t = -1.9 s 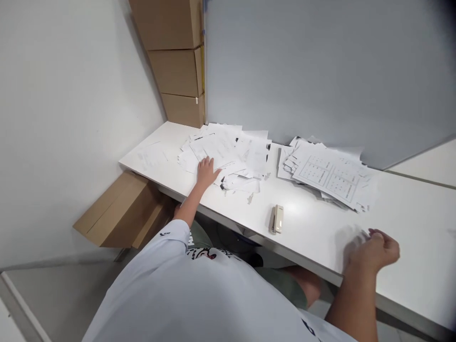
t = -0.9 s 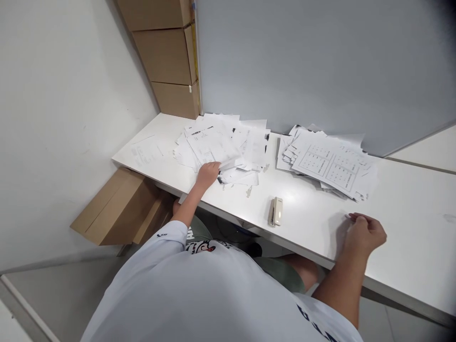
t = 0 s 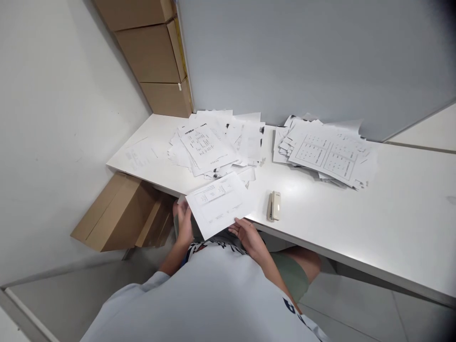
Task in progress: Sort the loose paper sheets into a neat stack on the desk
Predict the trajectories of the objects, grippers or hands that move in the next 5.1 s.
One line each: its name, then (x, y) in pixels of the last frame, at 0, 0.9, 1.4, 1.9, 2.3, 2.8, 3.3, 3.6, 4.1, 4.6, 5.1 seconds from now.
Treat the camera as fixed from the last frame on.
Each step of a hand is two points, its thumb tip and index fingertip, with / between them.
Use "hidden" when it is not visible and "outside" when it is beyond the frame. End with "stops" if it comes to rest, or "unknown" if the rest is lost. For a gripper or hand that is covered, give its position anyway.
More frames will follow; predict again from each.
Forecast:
white paper sheets with a small table: (219, 204) (221, 191) (220, 184) (218, 183) (252, 219) (306, 245) (326, 252) (322, 242) (312, 233) (314, 235) (320, 187)
left hand: (192, 206)/(193, 195) (210, 201)/(210, 193) (208, 179)/(207, 170) (203, 182)/(199, 173) (219, 194)/(220, 186) (234, 209)/(244, 193) (232, 205)/(247, 191) (276, 219)/(290, 198) (295, 203)/(300, 196) (295, 203)/(299, 198) (214, 168)/(206, 154)
right hand: (236, 218)/(237, 224) (238, 213)/(236, 215) (242, 194)/(245, 187) (237, 196)/(236, 195) (276, 232)/(276, 235) (322, 259)/(317, 256) (337, 266)/(335, 264) (332, 257)/(327, 252) (325, 247)/(317, 244) (332, 249)/(326, 249) unknown

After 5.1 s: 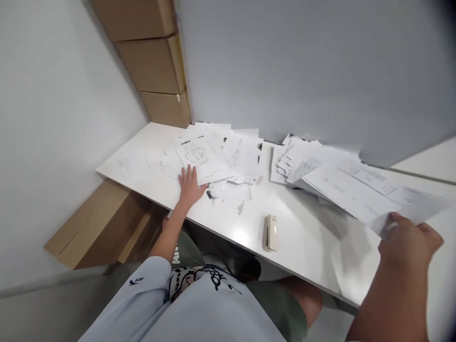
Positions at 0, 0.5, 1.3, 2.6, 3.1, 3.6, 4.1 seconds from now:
white paper sheets with a small table: (319, 221) (329, 175) stops
printed paper sheets with black smudges: (200, 156) (208, 169) (228, 186) (229, 180) (224, 223) (214, 235) (215, 217)
left hand: (208, 185)/(200, 169) (213, 199)/(216, 193) (214, 198)/(219, 193) (196, 189)/(198, 189) (197, 230)/(197, 224) (203, 241)/(204, 233) (203, 230)/(204, 222)

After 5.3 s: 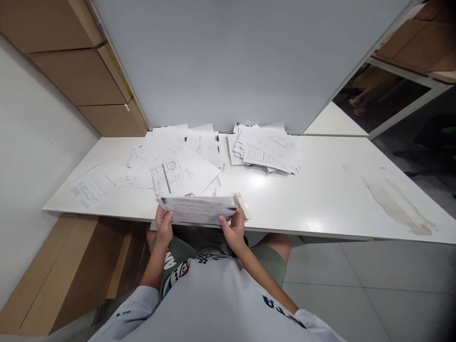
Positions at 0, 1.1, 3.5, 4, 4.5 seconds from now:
printed paper sheets with black smudges: (198, 208) (198, 211) hidden (264, 146) (264, 146)
white paper sheets with faint forms: (176, 175) (176, 175) (176, 175) (176, 175) (175, 198)
beige stapler: (242, 206) (242, 206) (246, 222) (244, 211) (244, 211)
left hand: (171, 210)/(169, 202) (164, 204)/(167, 212) (259, 231)/(253, 203) (237, 206)/(232, 184) (181, 220)/(177, 208)

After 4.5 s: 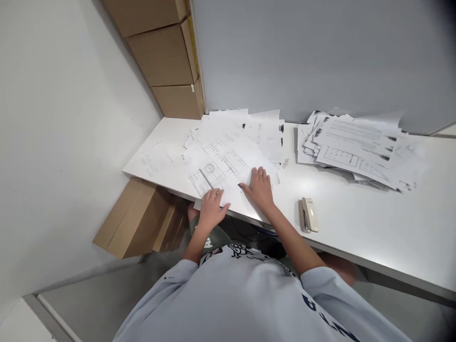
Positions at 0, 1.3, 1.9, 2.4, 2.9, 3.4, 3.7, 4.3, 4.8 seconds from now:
white paper sheets with faint forms: (224, 181) (236, 193) (220, 199) (216, 206) (253, 193) (243, 190) (247, 198) (346, 259) (357, 270)
left hand: (228, 202)/(225, 190) (226, 217)/(224, 216) (211, 209)/(209, 206) (216, 217)/(213, 208) (236, 201)/(230, 190) (222, 187)/(215, 180) (220, 187)/(216, 185) (330, 208)/(333, 198) (338, 212)/(338, 207)
right hand: (243, 182)/(255, 168) (248, 216)/(246, 201) (253, 195)/(255, 184) (253, 195)/(254, 182) (283, 213)/(287, 203) (269, 206)/(271, 198) (278, 215)/(275, 208) (377, 287)/(378, 278) (402, 296)/(402, 282)

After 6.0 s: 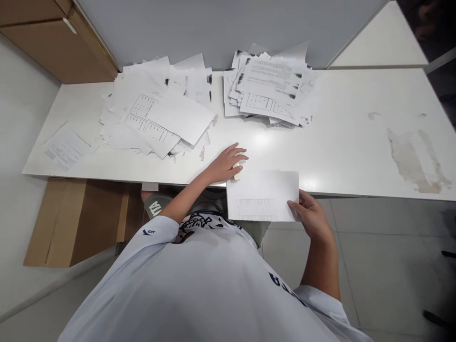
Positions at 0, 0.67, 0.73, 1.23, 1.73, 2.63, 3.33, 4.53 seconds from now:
white paper sheets with faint forms: (263, 196) (259, 189) (264, 188) (323, 94) (272, 97) stops
white paper sheets with printed grids and invoice: (171, 118) (171, 118) (171, 118) (171, 118) (171, 118) (181, 135) (182, 150) (184, 163)
beige stapler: (236, 172) (231, 174) (231, 174) (230, 181) (230, 184) hidden (222, 176) (222, 176)
left hand: (245, 168)/(249, 162) (238, 168)/(242, 165) (237, 168)/(243, 165) (238, 170)/(241, 169) (239, 173)/(242, 167) (179, 158)/(177, 155) (191, 180)/(196, 178) (206, 194)/(208, 181)
right hand: (288, 201)/(288, 190) (287, 186)/(285, 176) (294, 183)/(291, 172) (345, 105)/(357, 91) (314, 123)/(329, 119) (200, 161)/(202, 144) (193, 159)/(193, 143) (175, 187)/(170, 177)

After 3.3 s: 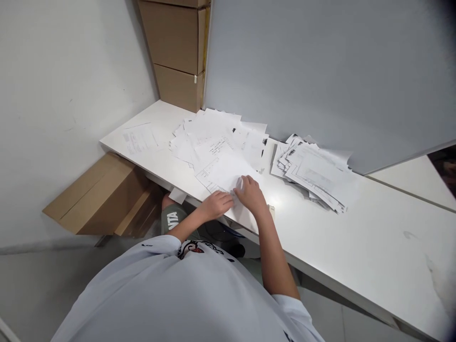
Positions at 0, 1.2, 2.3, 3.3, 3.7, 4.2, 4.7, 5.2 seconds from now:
white paper sheets with printed grids and invoice: (228, 178) (225, 188) (224, 198) (224, 206) (226, 203) (230, 197) (234, 203) (251, 223)
left hand: (231, 206)/(233, 206) (234, 225)/(242, 214) (220, 215)/(224, 205) (203, 206)/(202, 201) (203, 203)/(202, 195) (209, 187)/(208, 181) (204, 186)/(205, 185) (222, 204)/(222, 200)
right hand: (236, 189)/(241, 177) (212, 204)/(210, 194) (257, 235)/(252, 230) (249, 226)/(241, 223) (243, 225)/(243, 218) (250, 210)/(250, 206) (248, 209)/(248, 204) (271, 243)/(277, 235)

